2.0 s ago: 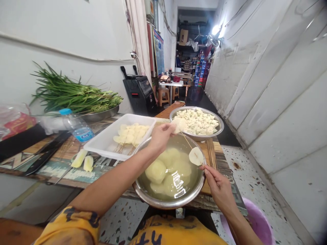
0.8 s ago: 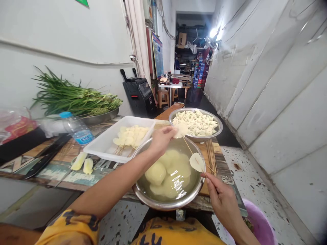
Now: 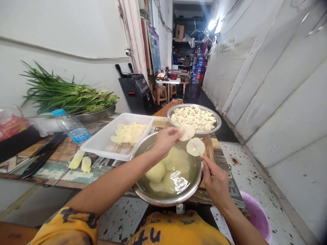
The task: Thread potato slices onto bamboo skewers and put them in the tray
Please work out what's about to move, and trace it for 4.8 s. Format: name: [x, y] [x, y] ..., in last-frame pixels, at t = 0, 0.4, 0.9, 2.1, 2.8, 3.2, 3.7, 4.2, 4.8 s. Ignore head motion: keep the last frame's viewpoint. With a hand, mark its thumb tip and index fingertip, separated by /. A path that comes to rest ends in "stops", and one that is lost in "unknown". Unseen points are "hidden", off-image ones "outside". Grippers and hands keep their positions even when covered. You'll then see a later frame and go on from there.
bamboo skewer: [199, 153] [212, 159] [210, 156] [194, 152] [191, 152] stops
round potato slice: [196, 147] [210, 145] [207, 148] [200, 159] [196, 159] stops
round potato slice: [187, 132] [202, 128] [198, 132] [188, 145] [184, 146] [185, 143] stops
left hand: [184, 131]/[183, 133] [183, 173]/[187, 159] unknown
right hand: [205, 163]/[199, 157] [218, 163]/[212, 157] [216, 166]/[210, 162] [212, 175]/[206, 170] [207, 174]/[202, 169] [207, 173]/[200, 169] [208, 171]/[201, 171] [206, 174]/[199, 170] [205, 173]/[199, 169]

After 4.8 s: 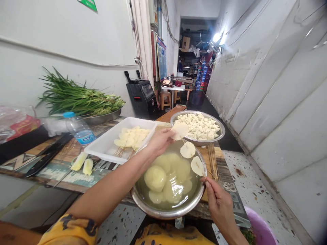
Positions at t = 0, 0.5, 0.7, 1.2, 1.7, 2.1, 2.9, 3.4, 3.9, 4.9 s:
round potato slice: [198, 166] [202, 171] [204, 170] [201, 168] [202, 171] [200, 169] [201, 167] [199, 168] [200, 168] [200, 164]
left hand: [176, 131]/[176, 131] [175, 132]/[174, 131] [178, 132]/[177, 132] [177, 132]/[178, 132] [177, 131]/[175, 132] [176, 133]/[177, 133] [179, 136]/[179, 137] [179, 135]/[179, 136] [179, 135]/[181, 137] [179, 137]/[180, 142]
right hand: [208, 185]/[201, 180] [212, 186]/[203, 183] [214, 188]/[207, 183] [211, 186]/[204, 182] [213, 189]/[206, 184] [210, 189]/[203, 181] [211, 185]/[205, 179] [208, 184]/[201, 180] [209, 186]/[203, 180] [208, 182]/[203, 176]

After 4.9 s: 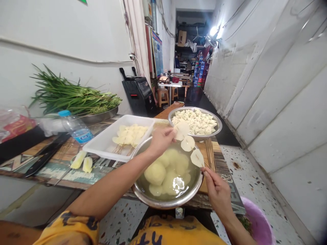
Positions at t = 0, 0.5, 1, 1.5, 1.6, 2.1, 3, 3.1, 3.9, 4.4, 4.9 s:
bamboo skewer: [193, 151] [192, 150] [193, 151] [193, 152] [193, 152] [201, 156] [195, 156] stops
round potato slice: [197, 158] [195, 158] [197, 160] [197, 159] [197, 159] [207, 164] [200, 163] [200, 164] [196, 161] [198, 161] [199, 164]
round potato slice: [188, 143] [186, 142] [187, 143] [187, 144] [187, 144] [194, 148] [188, 149] stops
round potato slice: [181, 131] [180, 130] [180, 130] [180, 130] [180, 130] [177, 127] [174, 125] [174, 125] [174, 127] stops
left hand: [177, 132]/[178, 137] [176, 128]/[178, 128] [175, 128]/[176, 127] [177, 128]/[178, 129] [178, 128]/[178, 129] [176, 128]/[174, 128] [175, 129]/[172, 130] [176, 129]/[173, 130] [178, 133]/[176, 133] stops
right hand: [205, 174]/[201, 169] [205, 175]/[199, 168] [206, 179]/[199, 171] [207, 177]/[201, 169] [207, 176]/[201, 169] [218, 183]/[212, 175] [213, 181]/[206, 175] [213, 181]/[206, 175] [207, 177]/[200, 172] [207, 180]/[202, 173] [207, 185]/[202, 175]

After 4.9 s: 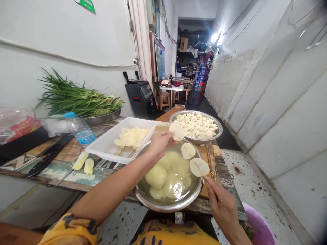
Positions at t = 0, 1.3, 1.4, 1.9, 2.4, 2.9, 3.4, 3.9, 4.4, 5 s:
bamboo skewer: [194, 159] [195, 157] [195, 157] [194, 157] [195, 154] [193, 154] [190, 156] [193, 151] [193, 149] [193, 147]
round potato slice: [199, 167] [199, 164] [199, 164] [198, 165] [198, 162] [196, 161] [194, 162] [196, 158] [196, 155] [198, 154]
round potato slice: [188, 150] [189, 149] [189, 148] [189, 148] [190, 146] [188, 146] [184, 147] [188, 143] [191, 145] [189, 140]
round potato slice: [177, 131] [179, 131] [181, 133] [182, 133] [185, 136] [182, 134] [179, 135] [181, 132] [181, 128] [181, 126]
left hand: [176, 132]/[176, 135] [176, 132]/[177, 132] [179, 133]/[180, 135] [180, 133]/[179, 133] [183, 137]/[180, 137] [181, 133]/[181, 132] [184, 139]/[184, 139] [187, 140]/[191, 143] [194, 147]/[197, 153] [197, 152]/[200, 152]

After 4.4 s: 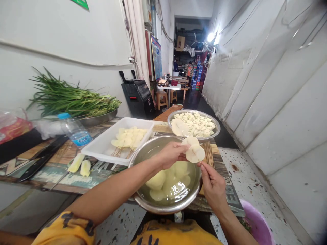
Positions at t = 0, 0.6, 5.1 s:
right hand: [202, 169]/[196, 163] [202, 168]/[196, 162] [213, 172]/[212, 178]

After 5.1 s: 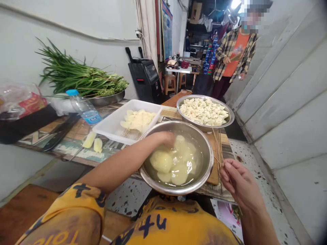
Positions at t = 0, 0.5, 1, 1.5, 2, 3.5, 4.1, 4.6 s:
bamboo skewer: [221, 162] [218, 164] [218, 159] [203, 154] [203, 151] [207, 154] [206, 151] [207, 151]
round potato slice: hidden [185, 151] [187, 138] [190, 122] [191, 120] [193, 124] [192, 125] [195, 128]
right hand: [225, 163]/[223, 168] [222, 168]/[219, 172] [218, 168]/[212, 164] [209, 167]/[203, 162] [210, 163]/[203, 156] [210, 158]/[201, 156] [213, 161]/[205, 157] [212, 159]/[203, 158]

